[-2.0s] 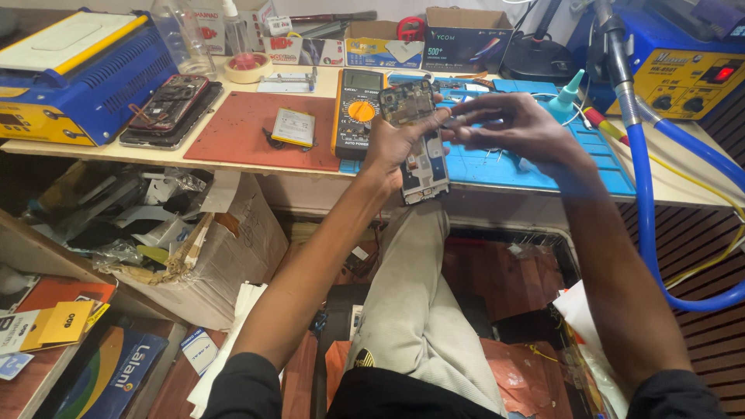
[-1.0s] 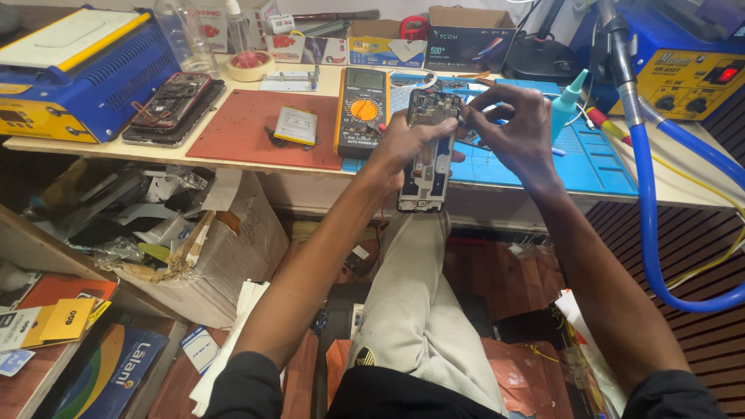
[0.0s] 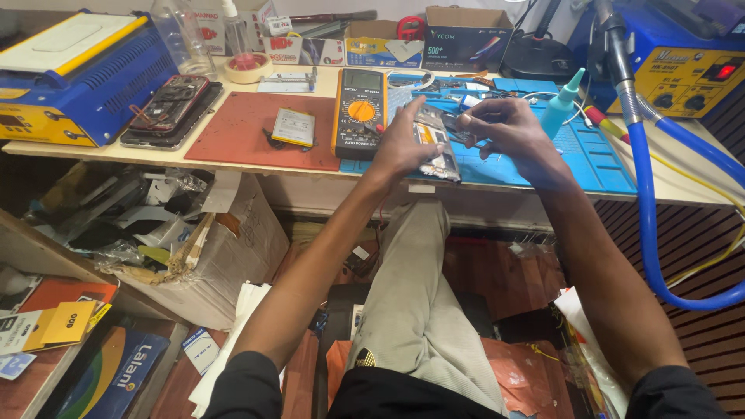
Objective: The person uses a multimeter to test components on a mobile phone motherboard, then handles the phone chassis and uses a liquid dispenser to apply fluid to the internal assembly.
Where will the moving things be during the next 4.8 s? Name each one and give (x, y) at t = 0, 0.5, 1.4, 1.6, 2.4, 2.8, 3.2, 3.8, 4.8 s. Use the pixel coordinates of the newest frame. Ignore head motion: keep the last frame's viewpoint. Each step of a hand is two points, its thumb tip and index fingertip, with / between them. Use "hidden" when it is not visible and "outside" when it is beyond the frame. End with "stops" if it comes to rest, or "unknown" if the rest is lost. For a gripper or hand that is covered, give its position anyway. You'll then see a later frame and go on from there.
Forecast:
left hand: (441, 147)/(421, 91) (442, 149)/(443, 140) (442, 122)/(448, 116) (454, 112)/(456, 113) (437, 107)/(439, 114) (421, 119)/(422, 127) (401, 185)/(397, 188) (427, 181)/(430, 186) (407, 152)/(404, 162)
right hand: (466, 122)/(460, 127) (458, 127)/(456, 131) (454, 130)/(452, 136) (456, 128)/(452, 131) (376, 253)/(376, 239) (396, 236)/(400, 248) (434, 138)/(425, 146) (441, 121)/(431, 135) (469, 103)/(451, 130)

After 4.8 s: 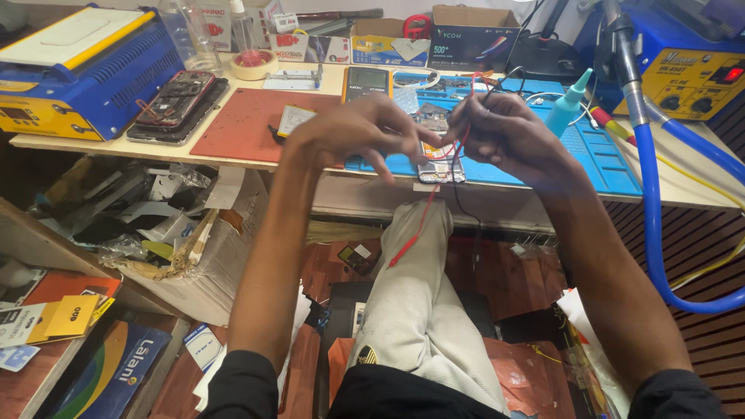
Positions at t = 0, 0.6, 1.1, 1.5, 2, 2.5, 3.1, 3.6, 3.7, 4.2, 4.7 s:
red multimeter probe: (404, 250) (440, 260) (426, 223) (462, 135) (441, 103) (470, 96) (499, 79) stops
black multimeter probe: (476, 250) (438, 232) (455, 203) (487, 114) (485, 139) (481, 144) (506, 112) (511, 109) (512, 110) (516, 104) (518, 103)
left hand: (411, 149)/(408, 159) (417, 101)/(422, 100) (401, 83)/(409, 92) (440, 138)/(443, 148) (437, 116)/(443, 124) (464, 138)/(466, 144) (448, 124)/(455, 109) (452, 121)/(454, 105) (449, 122)/(449, 108) (449, 117)/(451, 103) (449, 116)/(450, 102)
right hand: (473, 100)/(455, 127) (450, 151)/(423, 159) (471, 176)/(451, 164) (497, 86)/(474, 72) (492, 123)/(490, 84) (464, 104)/(453, 108) (510, 67)/(502, 60) (519, 59)/(512, 60) stops

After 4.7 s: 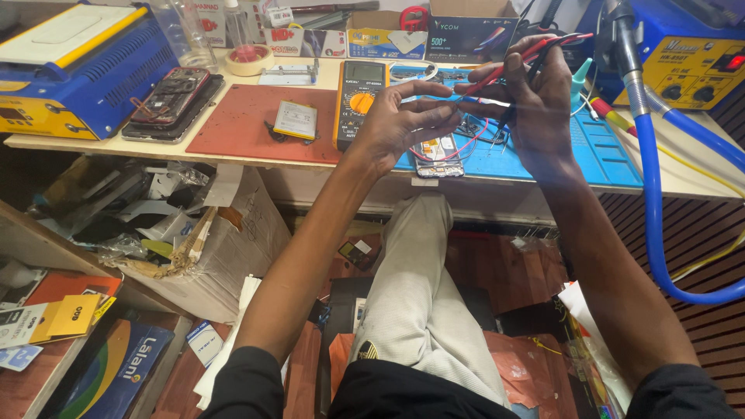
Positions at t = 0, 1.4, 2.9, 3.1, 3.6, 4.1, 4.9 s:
red multimeter probe: (501, 71) (499, 72) (500, 72) (499, 73) (493, 76) (482, 84) (449, 64)
black multimeter probe: (518, 95) (517, 98) (515, 97) (515, 96) (510, 96) (501, 101) (462, 196)
left hand: (447, 109)/(449, 95) (446, 115)/(447, 96) (445, 117)/(445, 99) (447, 114)/(445, 102) (452, 118)/(455, 107) (447, 122)/(449, 112) (424, 104)/(429, 97)
right hand: (516, 49)/(514, 51) (510, 55)/(511, 52) (505, 60)/(506, 56) (501, 63)/(504, 58) (493, 65)/(497, 62) (487, 70)/(476, 56) (430, 169)/(434, 195)

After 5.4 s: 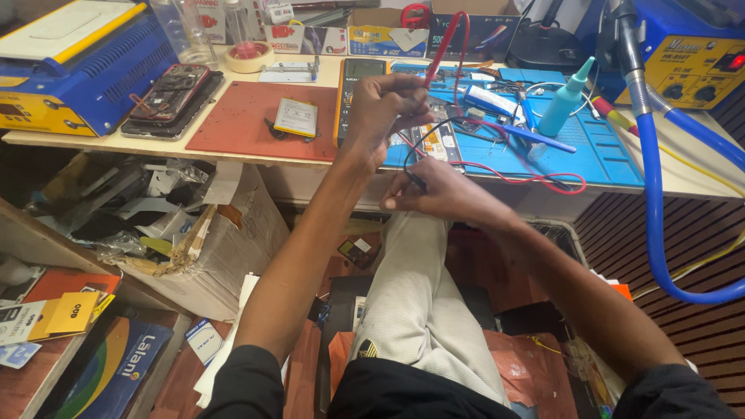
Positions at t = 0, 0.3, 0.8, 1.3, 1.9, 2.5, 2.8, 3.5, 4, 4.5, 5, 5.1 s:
red multimeter probe: (441, 52) (401, 32) (419, 40) (431, 44) (438, 56) (433, 54) (434, 54) (438, 56) (458, 56) (489, 64) stops
black multimeter probe: (417, 180) (474, 123) (486, 102) (485, 107) (495, 93) (493, 92) (498, 89) (499, 89) (511, 81) (524, 84) (532, 80) (530, 81)
left hand: (421, 92)/(424, 84) (390, 76)/(392, 70) (424, 92)/(426, 80) (435, 97)/(436, 89) (437, 105)/(438, 94) (427, 115)/(432, 94) (428, 117)/(433, 95) (432, 114)/(436, 96) (437, 105)/(441, 99) (450, 113)/(457, 105) (445, 112)/(453, 94) (446, 113)/(454, 95)
right hand: (389, 207)/(393, 199) (454, 160)/(434, 126) (450, 107)/(443, 102) (441, 115)/(448, 106) (470, 87)/(455, 102) (474, 100)/(463, 91) (468, 98)/(469, 92) (467, 94)/(470, 94) (474, 90)/(480, 86) (478, 85)/(488, 79) (488, 82)/(499, 74) (487, 82)/(497, 74)

